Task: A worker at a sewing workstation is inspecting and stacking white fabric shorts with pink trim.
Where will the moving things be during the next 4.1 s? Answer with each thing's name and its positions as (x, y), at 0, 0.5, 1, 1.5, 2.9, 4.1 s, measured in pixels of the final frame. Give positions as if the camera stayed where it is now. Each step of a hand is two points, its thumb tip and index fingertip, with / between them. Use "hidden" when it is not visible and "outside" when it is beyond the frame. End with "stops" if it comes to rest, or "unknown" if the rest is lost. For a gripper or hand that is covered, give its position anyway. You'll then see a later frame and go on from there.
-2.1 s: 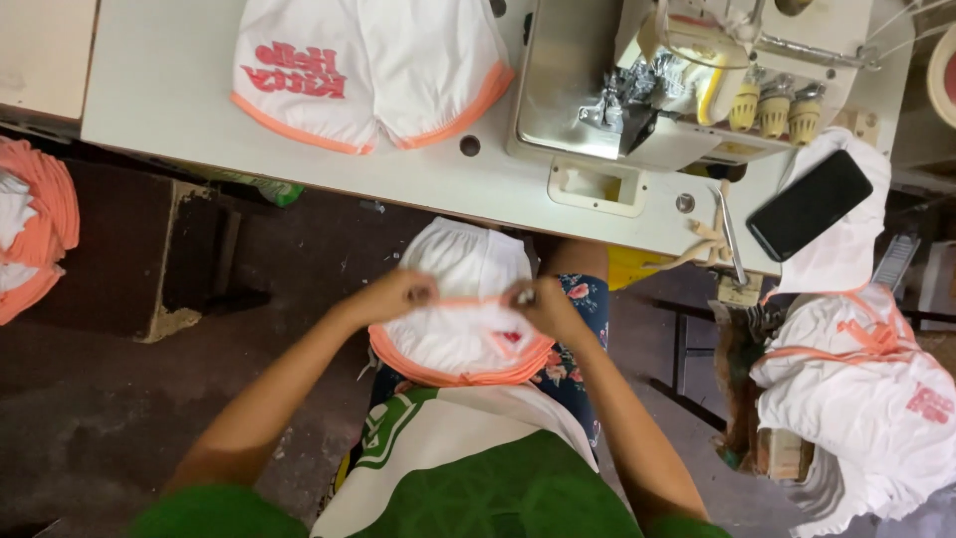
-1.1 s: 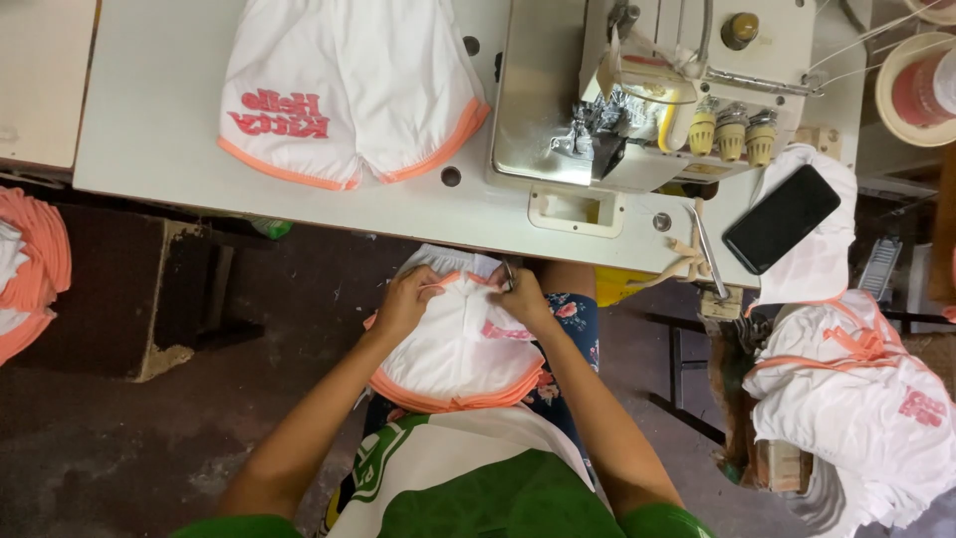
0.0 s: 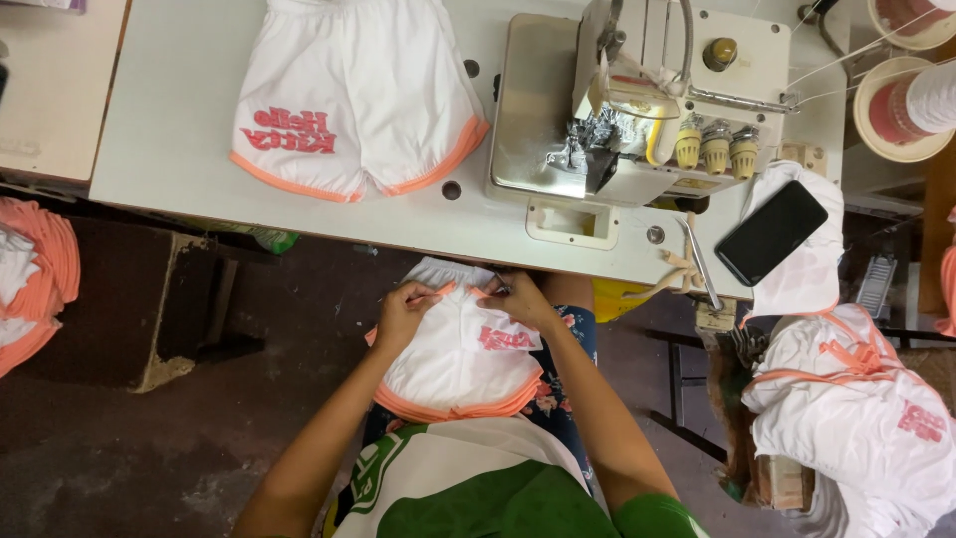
white shorts with pink trim: (459, 333) (503, 247) (504, 222) (511, 209) (516, 120) (497, 192)
black thread snips: (500, 285) (631, 252) (637, 236) (633, 229) (608, 239) (593, 217)
left hand: (442, 296)/(437, 292) (553, 194)/(549, 178) (585, 199)/(586, 165) (544, 118)/(548, 104) (538, 216)/(571, 199) (478, 193)/(477, 201)
right hand: (477, 304)/(484, 295) (572, 257)/(590, 238) (598, 223)/(599, 224) (592, 212)/(596, 216) (572, 219)/(570, 223) (567, 198)/(554, 213)

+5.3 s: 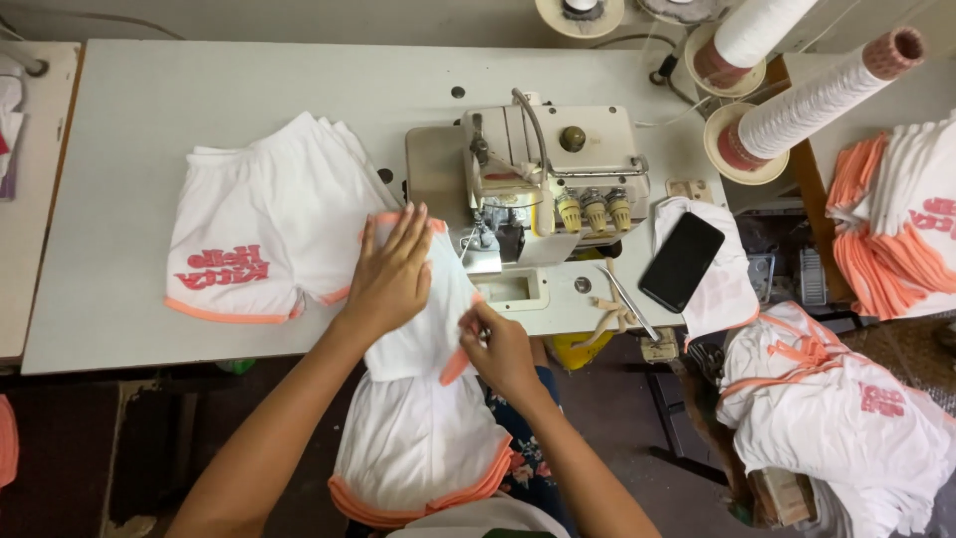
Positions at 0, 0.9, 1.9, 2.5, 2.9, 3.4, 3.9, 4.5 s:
white shorts with pink trim: (423, 306) (353, 364) (278, 228) stops
white shorts with pink trim: (418, 444) (418, 444) (406, 431) (411, 428) (413, 430) (409, 431) (455, 329) (455, 297)
black thread snips: (484, 333) (478, 269) hidden hidden (451, 377) (493, 378) (553, 309) (562, 303)
left hand: (426, 262)/(429, 223) (274, 354)/(285, 313) (386, 510)/(381, 511) (397, 402)/(393, 382) (402, 395)/(396, 390) (405, 389)/(397, 380) (475, 264)/(471, 251) (478, 269)/(475, 246)
right hand: (467, 331)/(463, 320) (448, 298)/(447, 281) (461, 496)/(458, 492) (436, 395)/(433, 379) (428, 400)/(430, 384) (461, 392)/(467, 386) (505, 319)/(518, 310) (516, 297)/(521, 297)

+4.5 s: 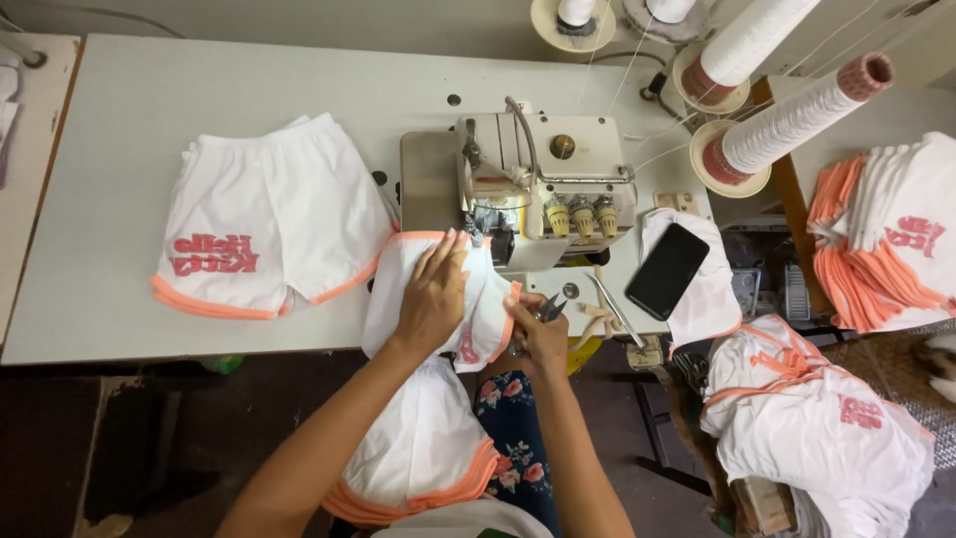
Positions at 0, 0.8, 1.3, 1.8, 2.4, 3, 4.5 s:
white shorts with pink trim: (445, 299) (445, 299) (450, 294) (426, 211) (409, 184) (421, 282) (416, 305)
black thread snips: (551, 308) (544, 291) (545, 290) (526, 299) (519, 293) (504, 294) (462, 265)
left hand: (469, 270)/(466, 248) (437, 232)/(430, 243) (466, 268)/(448, 253) (458, 296)/(478, 269) (406, 255)/(410, 235) (398, 292)/(398, 303) (411, 263)/(399, 233)
right hand: (506, 301)/(511, 301) (514, 278)/(507, 278) (511, 275)/(507, 277) (483, 288)/(489, 297) (483, 275)/(494, 303) (475, 281)/(465, 293) (467, 280)/(459, 260)

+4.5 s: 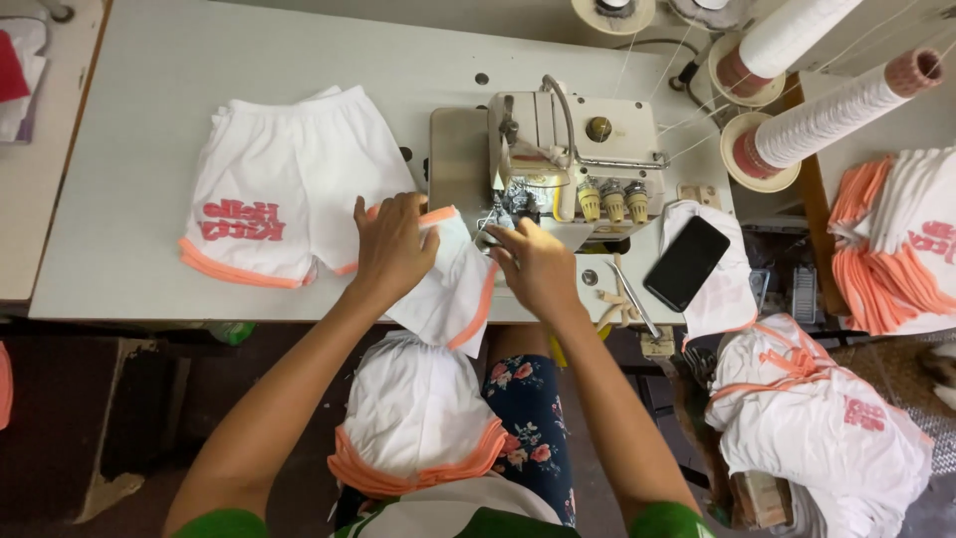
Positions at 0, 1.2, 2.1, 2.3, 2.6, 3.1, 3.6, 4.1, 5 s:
white shorts with pink trim: (442, 276) (291, 196) (305, 198) stops
white shorts with pink trim: (417, 411) (417, 411) (415, 399) (416, 398) (414, 406) (417, 406) (418, 404) (451, 329) (468, 280)
black thread snips: (490, 239) hidden hidden hidden hidden (454, 344) (470, 350) (553, 312) (577, 284)
left hand: (438, 234)/(427, 204) (212, 300)/(218, 268) (387, 361)/(388, 360) (396, 430)/(393, 430) (388, 348)/(399, 378) (400, 358)/(394, 357) (407, 361)/(399, 356) (443, 304)/(439, 294) (494, 243)/(498, 224)
right hand: (494, 254)/(487, 234) (379, 283)/(368, 272) (456, 363)/(457, 360) (434, 452)/(430, 439) (435, 389)/(438, 385) (431, 359)/(434, 352) (446, 368)/(447, 358) (503, 323)/(517, 319) (537, 274)/(542, 271)

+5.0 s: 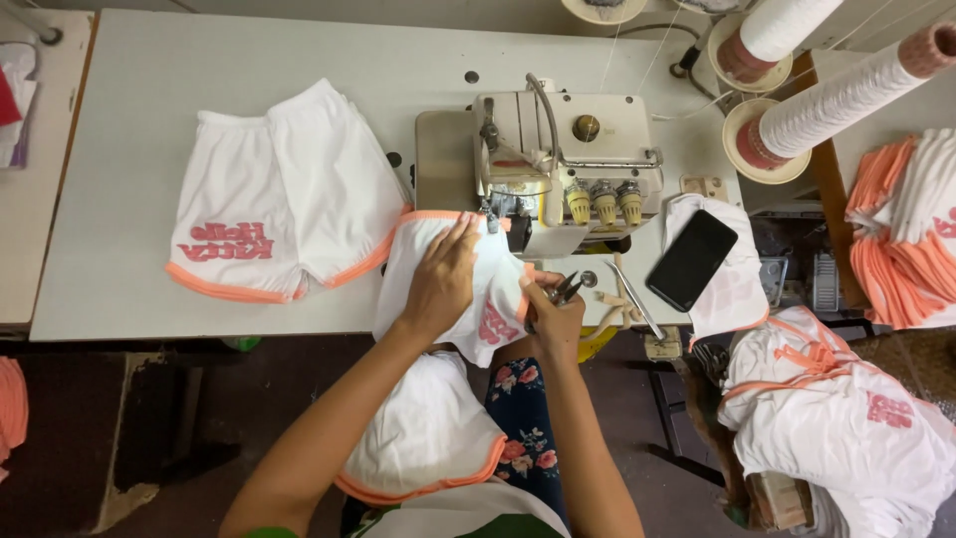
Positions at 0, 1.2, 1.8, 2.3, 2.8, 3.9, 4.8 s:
white shorts with pink trim: (456, 287) (447, 283) (455, 283) (439, 277) (440, 187) (420, 177) (453, 270)
black thread snips: (566, 288) (553, 267) (555, 274) (559, 274) (541, 266) (503, 315) (548, 287)
left hand: (476, 250)/(479, 230) (480, 203)/(478, 191) (472, 242)/(469, 243) (382, 290)/(365, 245) (431, 275)/(464, 254) (423, 226)/(417, 217) (481, 238)/(483, 207)
right hand: (524, 279)/(530, 276) (520, 262)/(516, 264) (520, 261)/(517, 264) (520, 265)/(517, 268) (499, 253)/(505, 273) (465, 310)/(452, 312) (517, 274)/(522, 273)

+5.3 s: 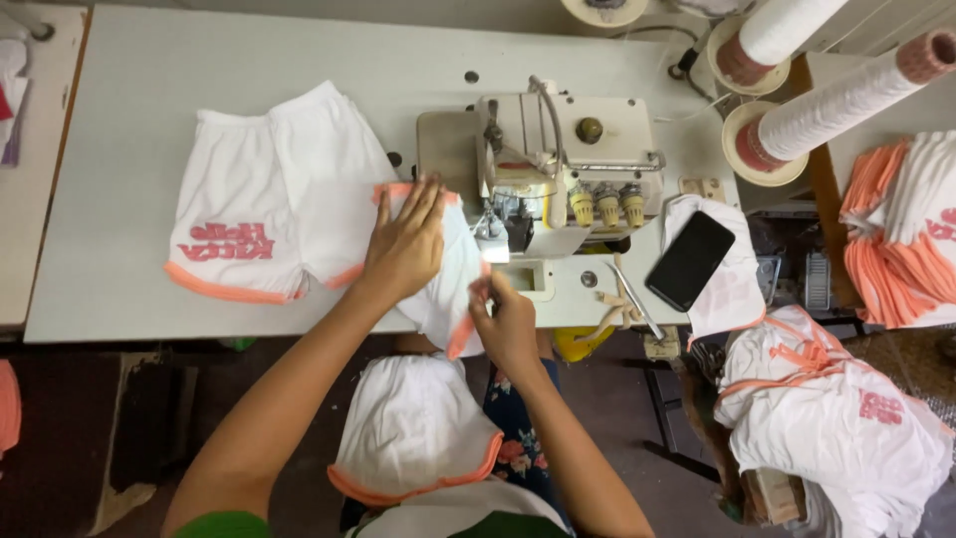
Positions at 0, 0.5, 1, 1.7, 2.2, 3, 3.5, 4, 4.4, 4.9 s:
white shorts with pink trim: (441, 269) (437, 295) (364, 398) (269, 197) (289, 262) stops
white shorts with pink trim: (412, 427) (412, 427) (412, 427) (412, 427) (412, 427) (405, 427) (410, 426) (412, 425) (411, 410) (447, 331)
black thread snips: (490, 305) (481, 254) (499, 302) (404, 330) (516, 375) (473, 459) (456, 360) (457, 369) (500, 362) (574, 306)
left hand: (441, 230)/(446, 188) (429, 253)/(423, 245) (313, 369)/(324, 332) (317, 260)/(324, 250) (445, 210)/(445, 214) (397, 504)/(400, 500) (379, 381)/(380, 374) (409, 380)/(406, 377) (409, 365)/(402, 358) (487, 257)/(484, 250)
right hand: (477, 295)/(475, 289) (478, 263)/(471, 250) (466, 323)/(458, 312) (383, 328)/(372, 326) (493, 378)/(483, 372) (460, 484)/(457, 473) (443, 378)/(443, 368) (440, 380)/(436, 373) (466, 367)/(470, 360) (521, 318)/(532, 309)

